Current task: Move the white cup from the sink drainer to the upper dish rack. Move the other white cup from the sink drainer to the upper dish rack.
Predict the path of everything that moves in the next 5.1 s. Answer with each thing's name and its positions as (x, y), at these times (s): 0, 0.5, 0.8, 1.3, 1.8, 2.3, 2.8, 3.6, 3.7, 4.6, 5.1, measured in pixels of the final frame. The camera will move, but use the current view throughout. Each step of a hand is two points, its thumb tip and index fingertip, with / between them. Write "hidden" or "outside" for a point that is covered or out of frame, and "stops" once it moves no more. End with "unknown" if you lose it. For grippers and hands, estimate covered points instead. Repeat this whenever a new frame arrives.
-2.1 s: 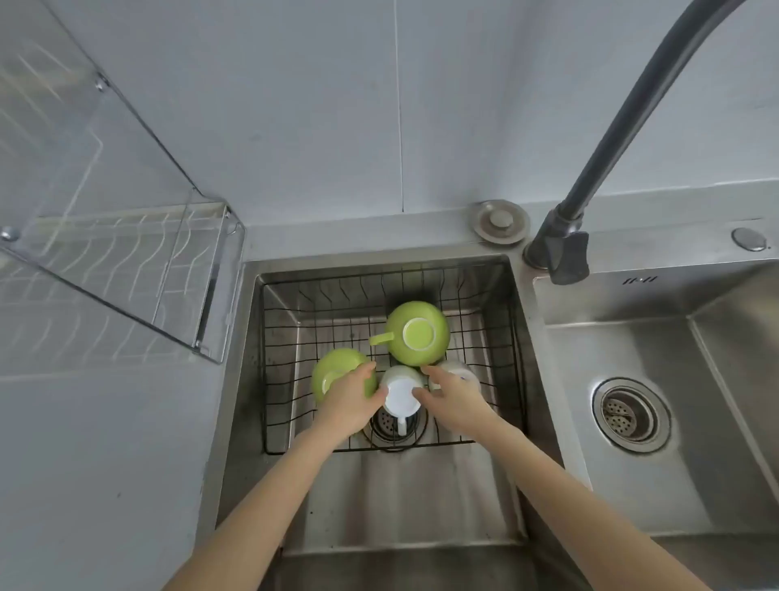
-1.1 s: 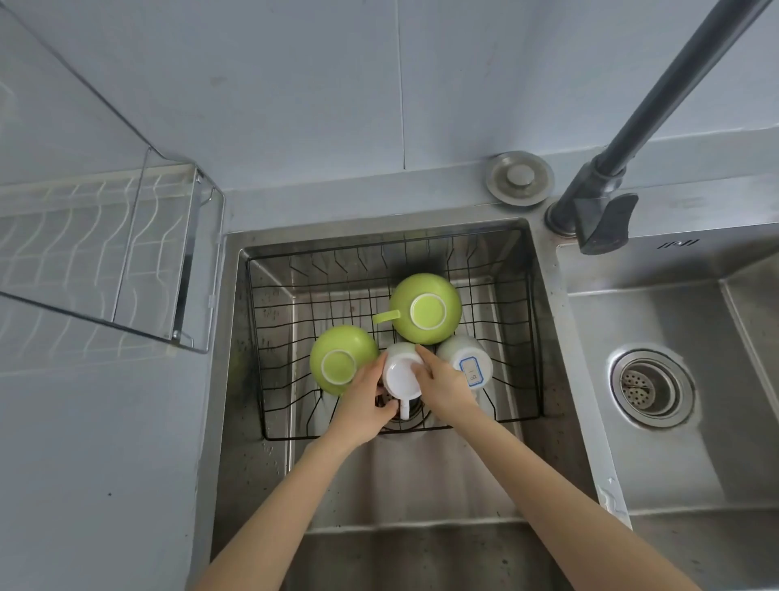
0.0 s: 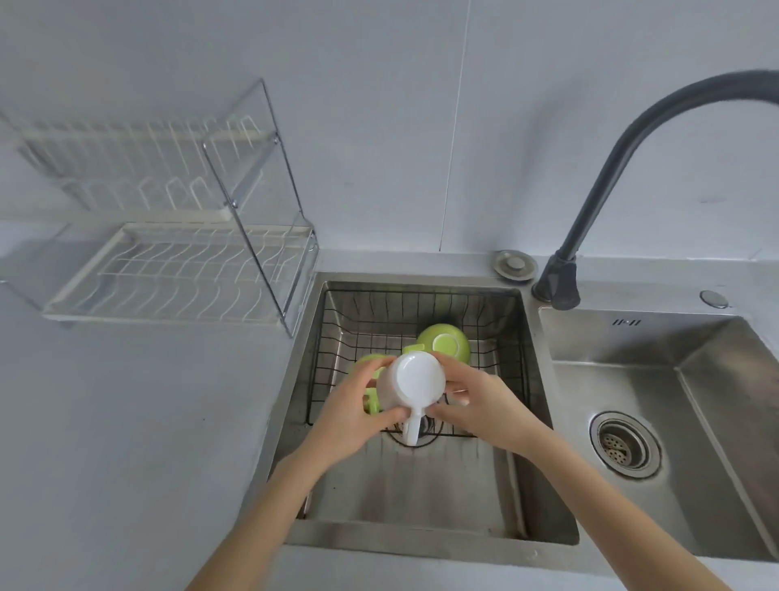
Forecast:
plain white mug: (411, 384) (244, 297) (135, 218) (65, 69) (176, 138) (202, 173) (194, 170) stops
left hand: (409, 410)/(397, 354) (227, 321)/(244, 253) (85, 240)/(127, 179) (50, 82)/(48, 35) (162, 142)/(168, 103) (181, 173)/(191, 146) (168, 165)/(176, 124) (229, 146)/(249, 119) (268, 162)/(284, 135) (452, 328)/(445, 307) (461, 383)/(455, 369)
right hand: (420, 407)/(413, 352) (261, 318)/(241, 247) (150, 229)/(150, 164) (50, 70)/(61, 8) (162, 133)/(174, 92) (183, 166)/(202, 134) (178, 145)/(181, 106) (311, 194)/(327, 140) (353, 214)/(366, 164) (490, 344)/(491, 314) (483, 378)/(488, 364)

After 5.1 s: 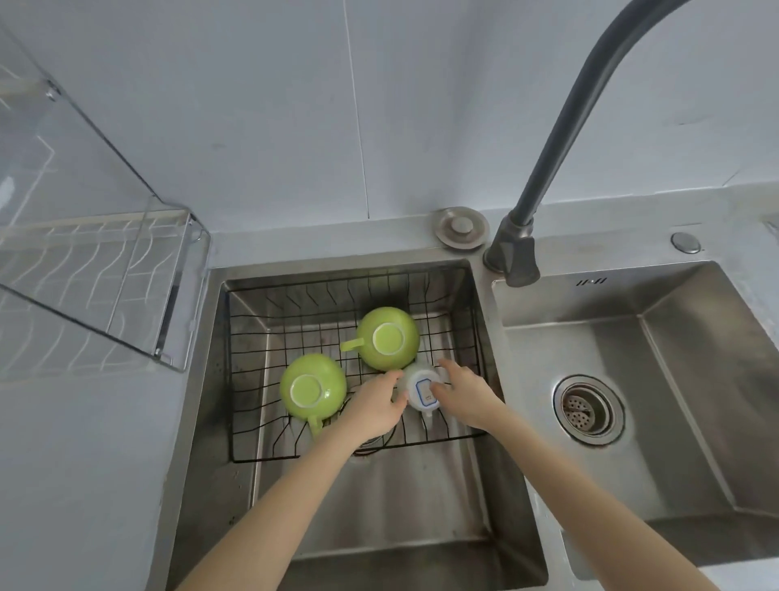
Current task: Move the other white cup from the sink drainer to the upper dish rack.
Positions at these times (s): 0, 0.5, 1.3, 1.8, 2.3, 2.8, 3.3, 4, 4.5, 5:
white mug with blue label: (421, 386) (422, 391) (421, 391) (389, 392) (230, 445) outside outside outside outside outside
left hand: (407, 391)/(401, 368) (416, 406)/(407, 363) (426, 414)/(412, 366) (390, 447)/(376, 372) (167, 551)/(147, 442) outside unknown
right hand: (432, 381)/(439, 356) (423, 382)/(431, 364) (422, 381)/(427, 360) (423, 401)/(391, 369) (212, 500)/(221, 408) outside outside outside outside outside

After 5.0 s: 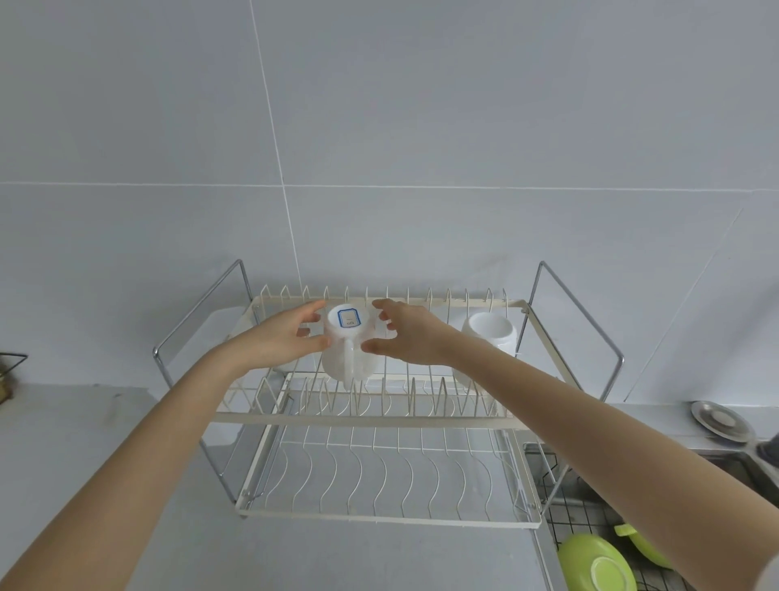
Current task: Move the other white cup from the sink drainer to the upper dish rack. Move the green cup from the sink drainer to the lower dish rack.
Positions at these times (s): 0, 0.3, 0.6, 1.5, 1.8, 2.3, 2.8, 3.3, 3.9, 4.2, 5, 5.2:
round green cup: (652, 545) (652, 545) (652, 545) (652, 545) (652, 545) (652, 545) (656, 527) (645, 532) (672, 548) (698, 567) outside outside
left hand: (335, 337)/(329, 297) (361, 320)/(350, 280) (454, 327)/(439, 270) outside outside/(766, 380) (746, 492)/(705, 451) (692, 512)/(651, 486) (672, 518)/(629, 489) (702, 533)/(648, 510) (732, 557)/(667, 528) outside outside
right hand: (361, 345)/(373, 300) (406, 339)/(406, 282) (523, 345)/(514, 277) outside outside (774, 507)/(744, 479) (724, 543)/(712, 537) (697, 538)/(691, 542) (724, 543)/(716, 538) (757, 560)/(743, 545) outside/(646, 586) outside/(598, 582)

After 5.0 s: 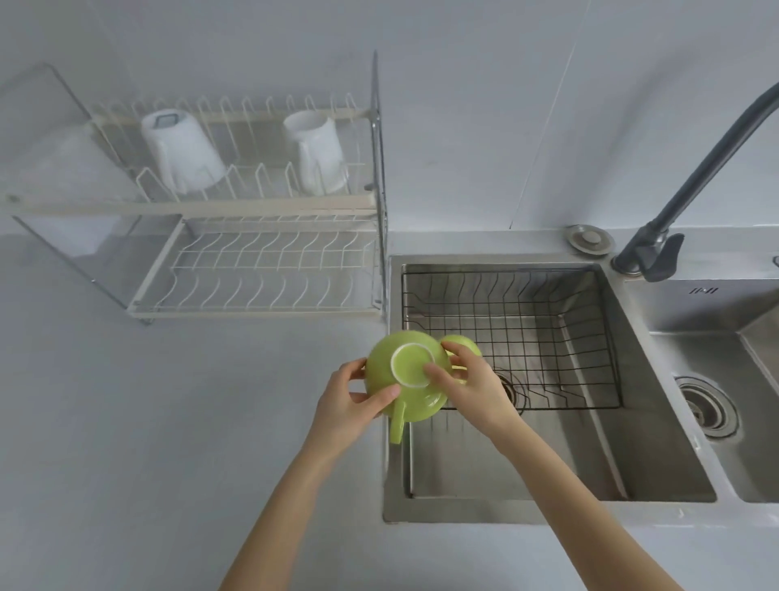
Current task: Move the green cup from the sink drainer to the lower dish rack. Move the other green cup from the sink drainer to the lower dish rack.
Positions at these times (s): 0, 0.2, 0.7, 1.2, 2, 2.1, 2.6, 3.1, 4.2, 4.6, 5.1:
round green cup: (408, 375) (371, 375) (316, 318) (319, 274) (331, 269) (331, 268) (330, 256) stops
left hand: (400, 388)/(374, 361) (358, 387)/(335, 362) (295, 319)/(282, 308) (306, 274)/(295, 271) (321, 286)/(304, 251) (323, 283)/(305, 249) (324, 275)/(305, 242) (302, 281)/(295, 245) (424, 340)/(420, 307) (466, 360)/(453, 336) (467, 361)/(456, 348)
right hand: (423, 365)/(437, 340) (376, 370)/(397, 338) (305, 322)/(339, 278) (314, 273)/(339, 243) (323, 265)/(343, 238) (325, 262)/(344, 236) (326, 253)/(341, 235) (317, 273)/(336, 235) (457, 348)/(468, 311) (506, 356)/(513, 329) (504, 356)/(509, 341)

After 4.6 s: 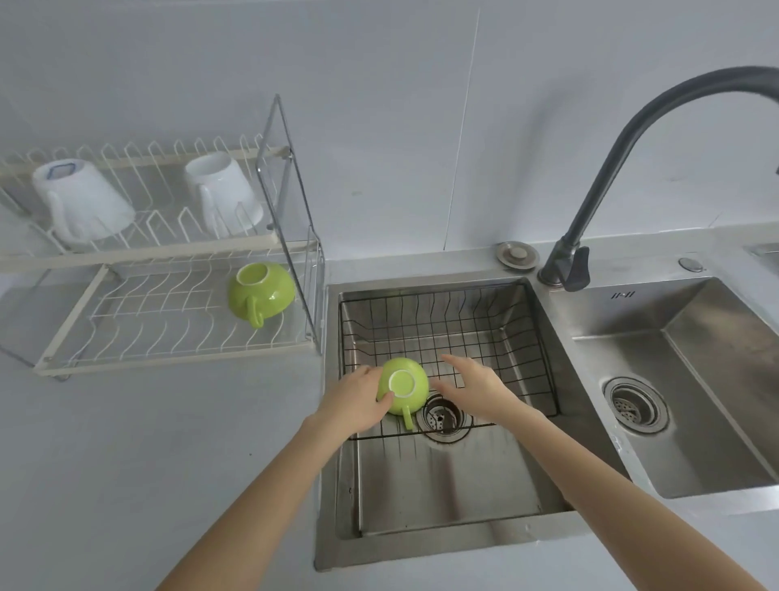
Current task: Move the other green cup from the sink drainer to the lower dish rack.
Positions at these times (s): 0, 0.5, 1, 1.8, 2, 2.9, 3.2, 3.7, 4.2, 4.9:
round green cup: (402, 386) (402, 383) (401, 393) (409, 387) (415, 379) (383, 390) (336, 392) (251, 373) (193, 335) (184, 318)
left hand: (393, 387)/(383, 363) (404, 386)/(395, 373) (405, 387)/(390, 382) (407, 372)/(383, 362) (408, 366)/(390, 353) (370, 417)/(342, 366) (309, 424)/(287, 372) (198, 407)/(183, 357) (142, 353)/(130, 313) (145, 320)/(142, 301)
right hand: (432, 380)/(441, 351) (439, 377)/(446, 361) (415, 377)/(428, 370) (418, 372)/(434, 360) (426, 365)/(440, 355) (389, 381)/(404, 366) (329, 396)/(352, 365) (216, 391)/(253, 344) (156, 336)/(193, 311) (156, 304)/(188, 285)

